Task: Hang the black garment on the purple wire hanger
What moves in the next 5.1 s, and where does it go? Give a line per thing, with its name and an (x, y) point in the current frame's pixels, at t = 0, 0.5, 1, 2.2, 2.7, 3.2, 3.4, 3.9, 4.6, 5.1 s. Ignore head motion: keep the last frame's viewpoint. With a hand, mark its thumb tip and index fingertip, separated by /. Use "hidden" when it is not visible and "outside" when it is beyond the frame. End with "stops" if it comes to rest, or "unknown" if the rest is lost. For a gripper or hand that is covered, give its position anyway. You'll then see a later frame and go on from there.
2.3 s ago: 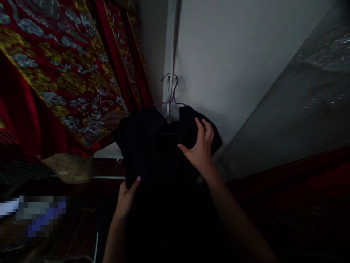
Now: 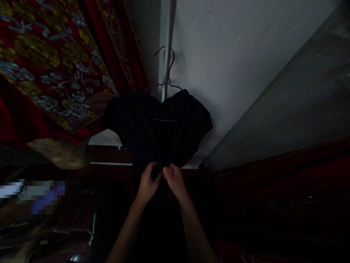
black garment: (160, 150) (163, 149) (162, 149) (162, 147) (160, 144) (156, 131) (159, 144) (164, 177) (155, 156) (166, 163)
left hand: (160, 173)/(159, 166) (162, 174)/(164, 168) (161, 175)/(164, 175) (165, 102)/(166, 105) (155, 91)/(157, 96) (100, 120)/(100, 126) (117, 137)/(121, 139) (171, 153)/(172, 156) (136, 163)/(139, 161) (127, 137)/(129, 140)
right hand: (164, 168)/(167, 174) (161, 171)/(163, 173) (163, 170)/(162, 177) (169, 104)/(169, 113) (159, 113)/(159, 120) (156, 147)/(159, 155) (167, 160)/(166, 165) (172, 154)/(161, 151) (172, 114)/(170, 112) (192, 125)/(194, 128)

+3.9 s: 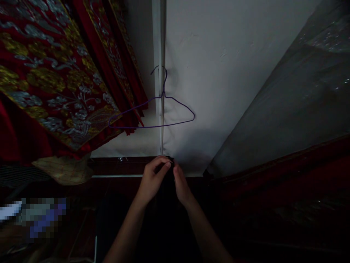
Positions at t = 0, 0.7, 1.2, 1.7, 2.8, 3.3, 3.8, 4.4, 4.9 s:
black garment: (166, 188) (156, 166) (167, 173) (170, 166) (180, 155) (180, 152) (179, 151) (179, 140) (172, 180)
purple wire hanger: (160, 107) (160, 107) (160, 107) (160, 107) (164, 101) (161, 102) (162, 101) (166, 82) (138, 121)
left hand: (170, 163)/(172, 166) (137, 176)/(140, 172) (127, 149)/(129, 152) (125, 141)/(123, 146) (134, 104)/(131, 109) (137, 113)/(137, 112) (123, 113)/(126, 108) (131, 98)/(129, 92) (146, 106)/(151, 104)
right hand: (172, 164)/(161, 161) (170, 124)/(167, 122) (190, 133)/(192, 135) (191, 135)/(192, 137) (216, 121)/(216, 124) unknown

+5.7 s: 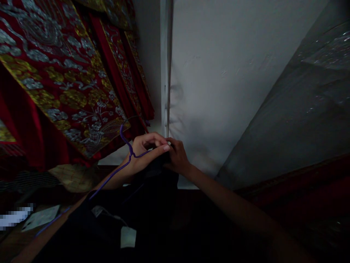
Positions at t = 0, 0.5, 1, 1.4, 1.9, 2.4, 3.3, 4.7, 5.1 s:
black garment: (137, 212) (146, 171) (153, 158) (154, 161) (163, 165) (163, 162) (162, 169) (162, 161) (160, 161)
purple wire hanger: (127, 164) (148, 118) (151, 107) (162, 110) (163, 117) stops
right hand: (161, 161)/(160, 141) (183, 130)/(178, 109) (184, 122)/(184, 102) (192, 131)/(194, 110) (188, 142)/(192, 122) unknown

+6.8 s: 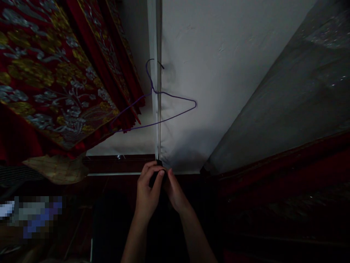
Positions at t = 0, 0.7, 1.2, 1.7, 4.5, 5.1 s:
black garment: (162, 197) (155, 165) (155, 164) (154, 159) (161, 149) (160, 149)
purple wire hanger: (155, 104) (155, 104) (155, 104) (155, 104) (151, 97) (119, 101)
left hand: (162, 170)/(165, 170) (132, 164)/(131, 168) (120, 156)/(118, 155) (117, 140)/(113, 146) (123, 106)/(121, 111) (119, 105)/(117, 112)
right hand: (169, 169)/(156, 171) (168, 115)/(165, 116) (171, 123)/(179, 130) (172, 123)/(181, 131) (197, 115)/(186, 119) (182, 128)/(167, 122)

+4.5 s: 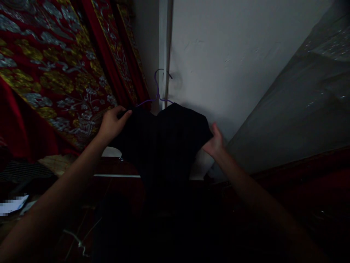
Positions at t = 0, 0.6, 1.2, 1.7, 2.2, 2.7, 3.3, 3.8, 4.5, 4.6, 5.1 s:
black garment: (166, 153) (165, 154) (137, 204) (162, 156) (156, 162) (147, 159) (163, 160) (162, 160) (161, 158) (161, 157) (162, 151)
purple wire hanger: (159, 104) (130, 108) (125, 155) (184, 107) (165, 109) (167, 107) stops
left hand: (131, 112)/(130, 116) (129, 111)/(126, 117) (158, 127)/(169, 139) (102, 130)/(117, 135) (128, 157)/(128, 155) (128, 174)/(127, 173) (159, 190)/(160, 181) (157, 187)/(160, 187) (161, 180)/(163, 182) (162, 179)/(164, 181) (162, 161)/(163, 156)
right hand: (202, 123)/(191, 126) (189, 137)/(174, 130) (158, 160)/(161, 135) (194, 136)/(204, 115) (180, 143)/(188, 120) (159, 171)/(160, 179) (160, 180)/(161, 194) (157, 182)/(151, 192) (167, 141)/(160, 143) (167, 129)/(161, 132) (166, 129)/(157, 136)

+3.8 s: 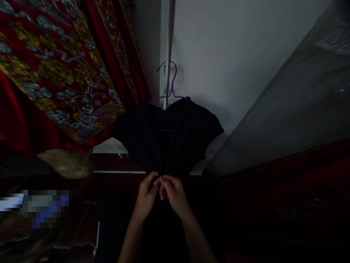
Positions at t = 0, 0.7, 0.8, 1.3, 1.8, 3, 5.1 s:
black garment: (164, 153) (163, 152) (163, 150) (164, 145) (167, 151) (166, 148) (161, 171)
left hand: (160, 180)/(163, 180) (163, 174)/(165, 176) (164, 173)/(166, 175) (164, 155)/(165, 150) (170, 119)/(170, 121) (131, 161)/(134, 162) (129, 147)/(119, 149)
right hand: (160, 175)/(154, 185) (169, 134)/(162, 137) (169, 122)/(163, 126) (169, 122)/(160, 129) (173, 119)/(170, 129) (160, 170)/(157, 167) (184, 140)/(191, 144)

